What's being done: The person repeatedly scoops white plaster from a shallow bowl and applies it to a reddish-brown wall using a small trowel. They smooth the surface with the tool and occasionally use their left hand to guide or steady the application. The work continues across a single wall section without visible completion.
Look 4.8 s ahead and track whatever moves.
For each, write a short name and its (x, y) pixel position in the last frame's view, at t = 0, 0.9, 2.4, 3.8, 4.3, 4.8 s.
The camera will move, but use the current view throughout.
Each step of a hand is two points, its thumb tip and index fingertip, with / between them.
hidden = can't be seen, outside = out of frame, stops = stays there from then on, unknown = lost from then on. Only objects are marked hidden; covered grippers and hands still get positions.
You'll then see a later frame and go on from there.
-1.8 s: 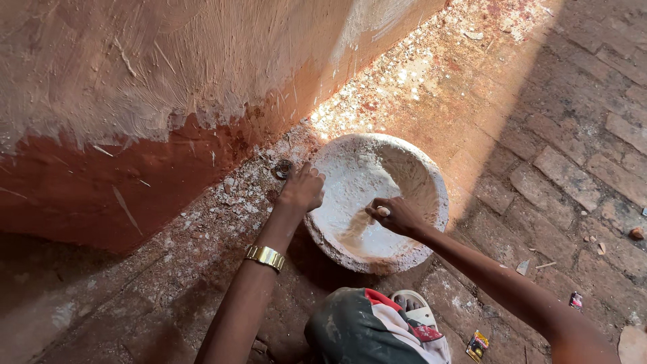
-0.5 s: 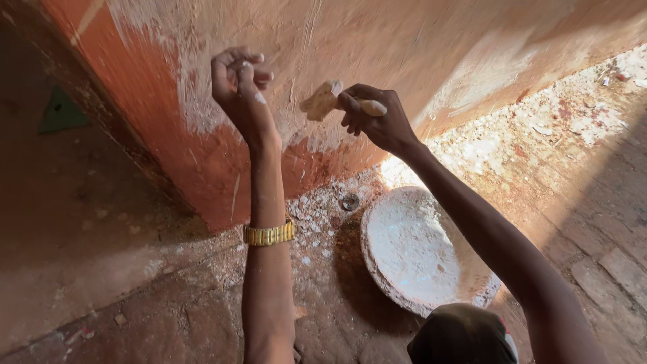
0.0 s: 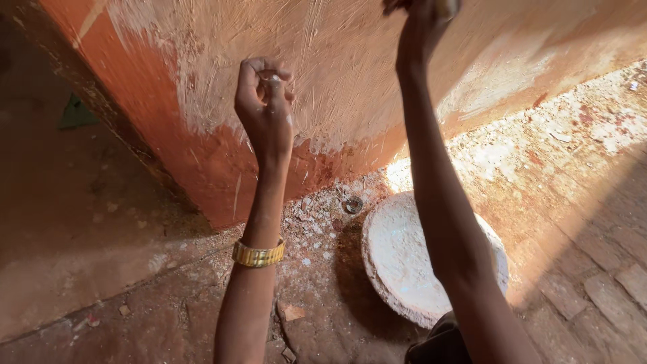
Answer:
plaster-caked brush with wooden handle: (443, 5) (313, 39) (310, 54) (359, 5) outside outside
left hand: (273, 81)/(278, 70) (298, 66)/(302, 45) (230, 44)/(205, 10) (195, 46)/(197, 30) (189, 40)/(189, 23) (221, 32)/(225, 14)
right hand: outside (316, 74)/(310, 71) (340, 81)/(330, 88) (403, 23)/(384, 16) (439, 11)/(423, 9) (416, 23)/(401, 18)

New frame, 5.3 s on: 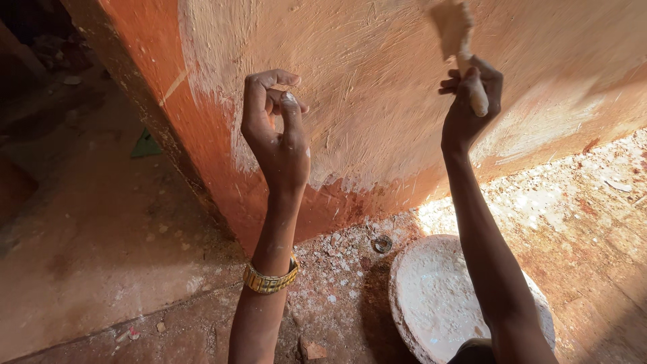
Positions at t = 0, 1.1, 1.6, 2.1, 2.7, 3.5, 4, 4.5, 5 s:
plaster-caked brush with wooden handle: (458, 42) (357, 55) (478, 27) (340, 50) (515, 43) (459, 67) (375, 107) (417, 88) (479, 89)
left hand: (288, 98)/(294, 83) (300, 106)/(287, 69) (293, 108)/(284, 72) (290, 102)/(282, 66) (301, 106)/(294, 69) (300, 98)/(284, 47) (307, 92)/(289, 48) (311, 93)/(302, 47) (303, 96)/(305, 48)
right hand: (469, 70)/(469, 62) (361, 102)/(366, 84) (476, 58)/(488, 37) (357, 98)/(359, 70) (501, 60)/(515, 42) (452, 89)/(460, 67) (368, 131)/(370, 115) (412, 112)/(412, 96) (476, 91)/(484, 72)

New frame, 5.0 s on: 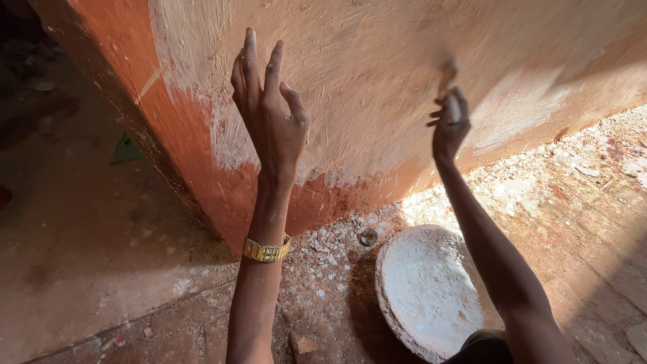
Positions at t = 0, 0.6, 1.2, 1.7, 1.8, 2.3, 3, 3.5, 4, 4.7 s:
plaster-caked brush with wooden handle: (448, 81) (327, 116) (357, 69) (409, 42) (478, 46) (345, 56) (431, 47) (314, 83) (429, 32) (410, 38)
left hand: (278, 91)/(277, 44) (281, 85)/(278, 38) (259, 96)/(250, 48) (263, 92)/(239, 38) (265, 91)/(238, 40) (268, 93)/(240, 42) (257, 92)/(229, 49) (255, 85)/(239, 51) (261, 86)/(248, 57) (264, 84)/(250, 56)
right hand: (445, 84)/(452, 65) (337, 143)/(330, 133) (357, 107)/(356, 88) (402, 81)/(401, 69) (458, 65)/(463, 52) (339, 104)/(340, 92) (411, 75)/(412, 66) (331, 114)/(329, 111) (425, 70)/(422, 67) (408, 75)/(406, 72)

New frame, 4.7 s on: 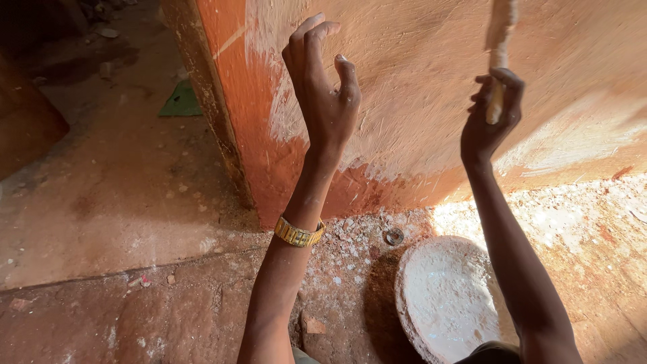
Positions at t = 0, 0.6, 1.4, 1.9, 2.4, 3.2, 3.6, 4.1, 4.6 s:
plaster-caked brush with wooden handle: (499, 38) (479, 40) (487, 36) (425, 53) (515, 44) (437, 58) (463, 59) (436, 69) (436, 65)
left hand: (341, 61)/(336, 29) (349, 69)/(344, 35) (356, 74)/(348, 16) (342, 79)/(354, 19) (335, 82)/(352, 22) (331, 79)/(337, 22) (335, 82)/(346, 24) (333, 80)/(344, 22) (331, 84)/(344, 26)
right hand: (487, 78)/(485, 74) (495, 77)/(488, 72) (492, 78)/(487, 73) (448, 95)/(442, 90) (518, 76)/(511, 71) (460, 90)/(453, 86) (467, 91)/(465, 84) (448, 98)/(443, 95) (445, 100)/(440, 95)

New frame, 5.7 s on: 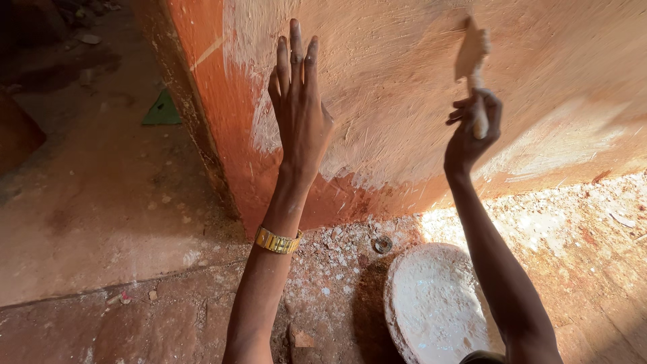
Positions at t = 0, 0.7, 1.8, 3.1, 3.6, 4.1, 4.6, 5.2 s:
plaster-caked brush with wooden handle: (473, 63) (476, 63) (368, 96) (480, 62) (431, 69) (469, 66) (470, 66) (413, 78)
right hand: (473, 95)/(469, 88) (475, 101)/(469, 94) (396, 120)/(389, 118) (479, 99)/(474, 93) (438, 111)/(432, 107) (476, 104)/(468, 98) (474, 105)/(468, 99) (412, 114)/(411, 112)

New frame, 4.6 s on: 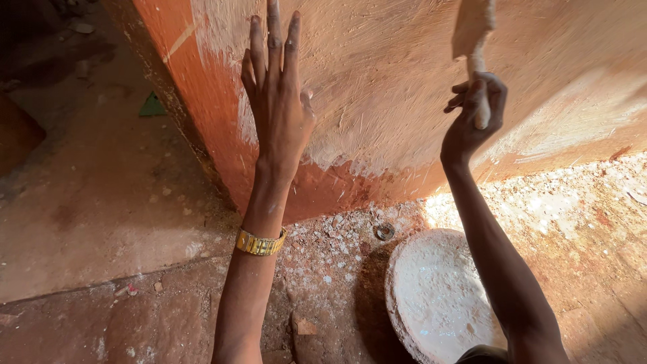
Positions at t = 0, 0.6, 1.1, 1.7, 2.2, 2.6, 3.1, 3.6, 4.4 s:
plaster-caked brush with wooden handle: (474, 38) (411, 55) (497, 45) (435, 71) (351, 109) (487, 148) (477, 317) (491, 346) (489, 345)
left hand: (295, 82)/(293, 19) (290, 83)/(301, 22) (281, 86)/(279, 27) (306, 91)/(291, 41) (285, 93)/(282, 59) unknown
right hand: (479, 83)/(472, 77) (411, 95)/(409, 94) (491, 89)/(490, 80) (445, 100)/(442, 93) (372, 148)/(368, 146) (490, 162)/(488, 165) (475, 342)/(473, 334) (506, 357)/(501, 354) outside

